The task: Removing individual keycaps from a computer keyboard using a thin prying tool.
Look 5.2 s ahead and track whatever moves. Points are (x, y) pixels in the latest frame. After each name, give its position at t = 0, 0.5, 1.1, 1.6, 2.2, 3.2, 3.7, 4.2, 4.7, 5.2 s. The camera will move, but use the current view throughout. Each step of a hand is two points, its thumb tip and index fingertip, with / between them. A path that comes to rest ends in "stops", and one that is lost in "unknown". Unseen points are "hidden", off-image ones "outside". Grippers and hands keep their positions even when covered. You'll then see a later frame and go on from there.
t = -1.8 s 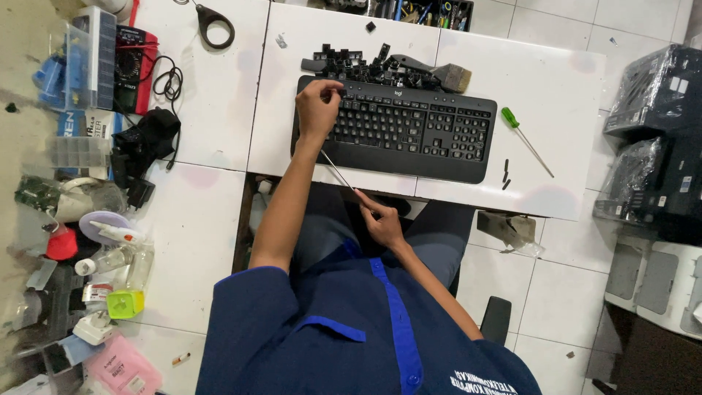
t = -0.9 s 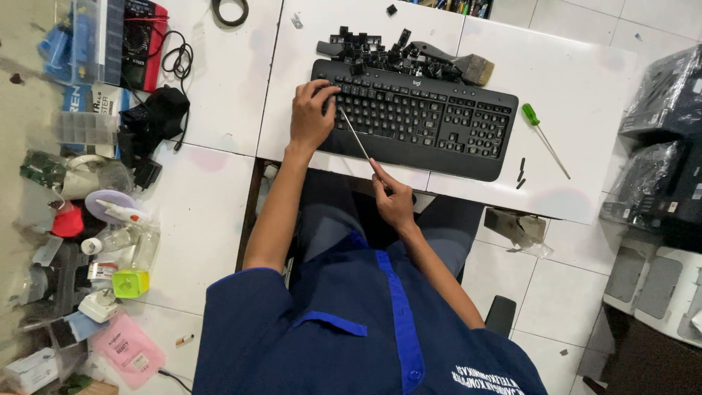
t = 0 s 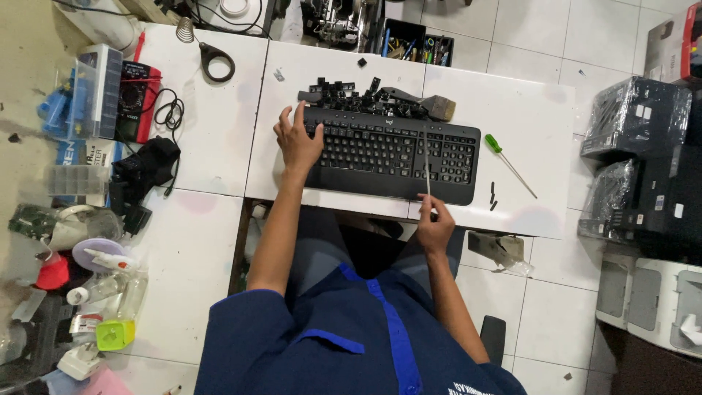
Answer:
long screwdriver with black handle: (428, 180) (436, 178) (394, 182) (351, 187) (344, 193) (356, 194) stops
black keycap: hidden hidden hidden (307, 160) (307, 161) (313, 157) (312, 160) (310, 160) (310, 160) (328, 103)
left hand: (321, 127)/(304, 102) (315, 159)/(296, 136) (308, 169)/(298, 152) (304, 172)/(300, 153) (309, 168)/(316, 157) (305, 167)/(313, 162) (306, 170)/(313, 161) (305, 166)/(314, 160) (308, 166)/(316, 161) (339, 104)/(341, 88)
right hand: (426, 197)/(419, 193) (438, 195)/(432, 200) (405, 203)/(403, 193) (369, 202)/(362, 193) (358, 209)/(353, 198) (370, 213)/(368, 204) stops

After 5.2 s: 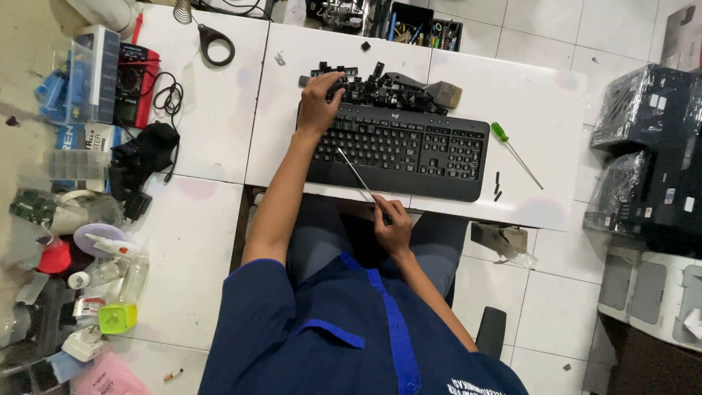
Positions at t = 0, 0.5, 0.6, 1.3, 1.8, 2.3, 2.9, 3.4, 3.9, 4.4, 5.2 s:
long screwdriver with black handle: (364, 185) (347, 177) (344, 176) (336, 184) (351, 182) (363, 179) (364, 181) (361, 184) (359, 189) (356, 190) (343, 187)
black keycap: hidden hidden hidden (309, 135) (314, 140) hidden hidden hidden hidden hidden (290, 147)
left hand: (345, 88)/(347, 72) (306, 139)/(304, 126) (308, 142)/(305, 126) (307, 147)/(317, 142) (314, 145)/(313, 138) (315, 142)/(315, 131) (315, 144)/(312, 135) (317, 142)/(304, 133) (315, 143)/(310, 141) (324, 142)/(319, 141) (303, 147)/(302, 137)
right hand: (376, 204)/(373, 193) (361, 196)/(356, 184) (361, 194)/(354, 183) (348, 202)/(340, 188) (360, 202)/(356, 189) (372, 200)/(370, 187) (372, 200)/(371, 187) (370, 205)/(368, 192) (367, 208)/(364, 196) (364, 207)/(361, 194) (356, 206)/(349, 192)

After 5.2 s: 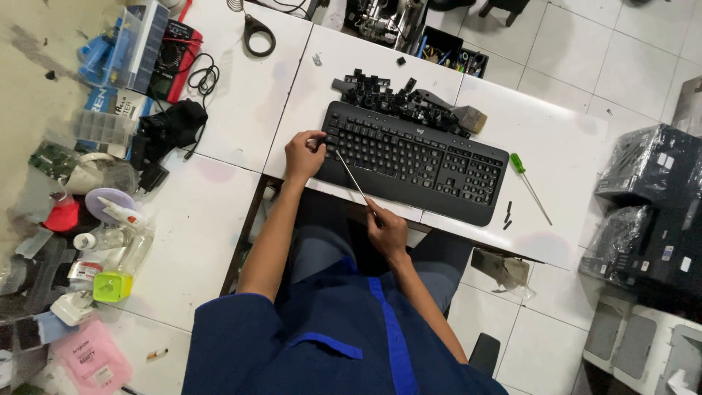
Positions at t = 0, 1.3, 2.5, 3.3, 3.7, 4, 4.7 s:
left hand: (324, 146)/(326, 136) (332, 144)/(339, 141) (332, 144)/(339, 136) (338, 117)/(339, 108) (331, 140)/(339, 129) (331, 141)/(340, 135) (332, 139)/(336, 138)
right hand: (368, 210)/(365, 196) (368, 210)/(367, 194) (362, 208)/(358, 190) (367, 204)/(363, 186) (360, 201)/(358, 180) (360, 199)/(360, 180) (367, 197)/(364, 186)

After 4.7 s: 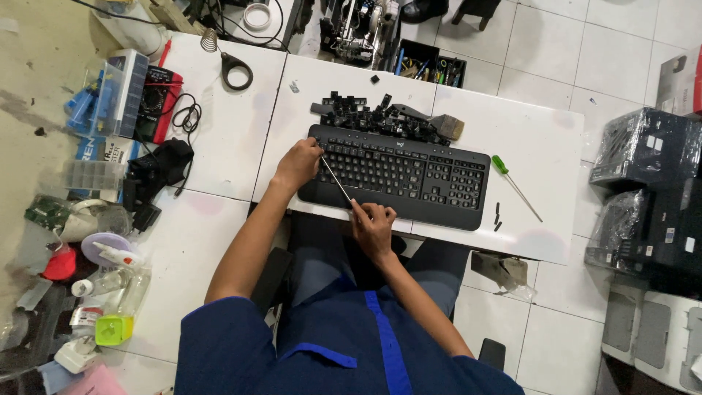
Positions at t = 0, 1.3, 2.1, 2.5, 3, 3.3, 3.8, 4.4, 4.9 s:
long screwdriver with black handle: (346, 194) (345, 194) (344, 193) (345, 192) (343, 194) (341, 192) (341, 195) (345, 190) (361, 194)
black keycap: hidden hidden hidden hidden hidden hidden (319, 147) (317, 143) (324, 113)
left hand: (316, 157)/(320, 155) (318, 158)/(320, 150) (317, 154)/(319, 148) (317, 156)/(317, 149) (318, 156)/(321, 150) (318, 157)/(320, 151) (317, 156)/(319, 149) (317, 150)/(321, 140) (333, 117)/(331, 105)
right hand: (355, 211)/(351, 200) (357, 211)/(352, 204) (355, 212)/(350, 200) (360, 213)/(356, 205) (355, 213)/(351, 206) (353, 214)/(351, 207) (351, 212)/(349, 206) (355, 210)/(354, 202) (368, 212)/(366, 202)

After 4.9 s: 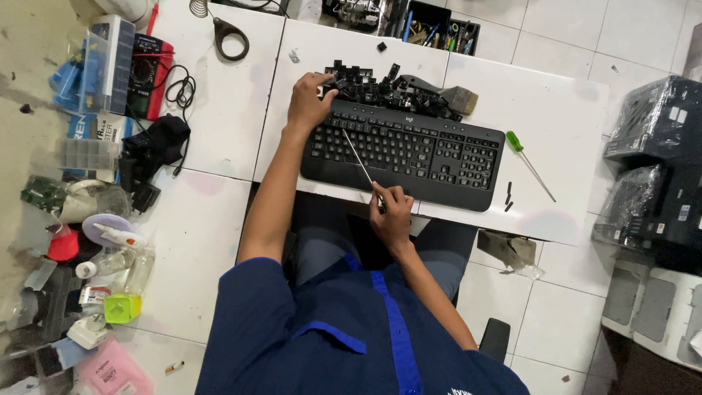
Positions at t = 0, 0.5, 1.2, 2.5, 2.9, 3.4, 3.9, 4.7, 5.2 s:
long screwdriver with black handle: (366, 174) (393, 179) (406, 179) (402, 181) (399, 179) (394, 183) (395, 183) (383, 178) (378, 182)
black keycap: hidden (372, 129) (387, 131) (383, 127) (382, 128) (381, 117) (379, 106) hidden hidden
left hand: (336, 91)/(334, 77) (367, 138)/(371, 127) (383, 138)/(385, 130) (377, 135)/(377, 128) (380, 136)/(382, 127) (380, 138)/(383, 129) (387, 111)/(386, 101) (364, 134)/(369, 124) (369, 133)/(367, 126)
right hand: (374, 193)/(371, 183) (401, 202)/(399, 192) (412, 200)/(412, 190) (407, 203)/(406, 197) (405, 200)/(404, 192) (396, 203)/(394, 198) (397, 203)/(397, 196) (389, 199)/(388, 189) (382, 197)/(380, 194)

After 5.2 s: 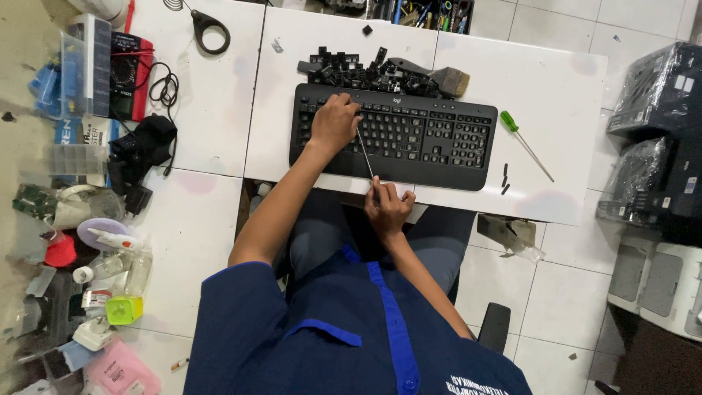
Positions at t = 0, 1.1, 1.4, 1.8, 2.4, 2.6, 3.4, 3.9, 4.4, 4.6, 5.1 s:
right hand: (373, 184)/(371, 180) (374, 186)/(373, 183) (377, 188)/(374, 185) (374, 185)/(372, 181) (371, 185)/(370, 180) (372, 183)/(370, 181) (371, 185)/(369, 172) (371, 186)/(368, 171) (367, 187)/(364, 167) stops

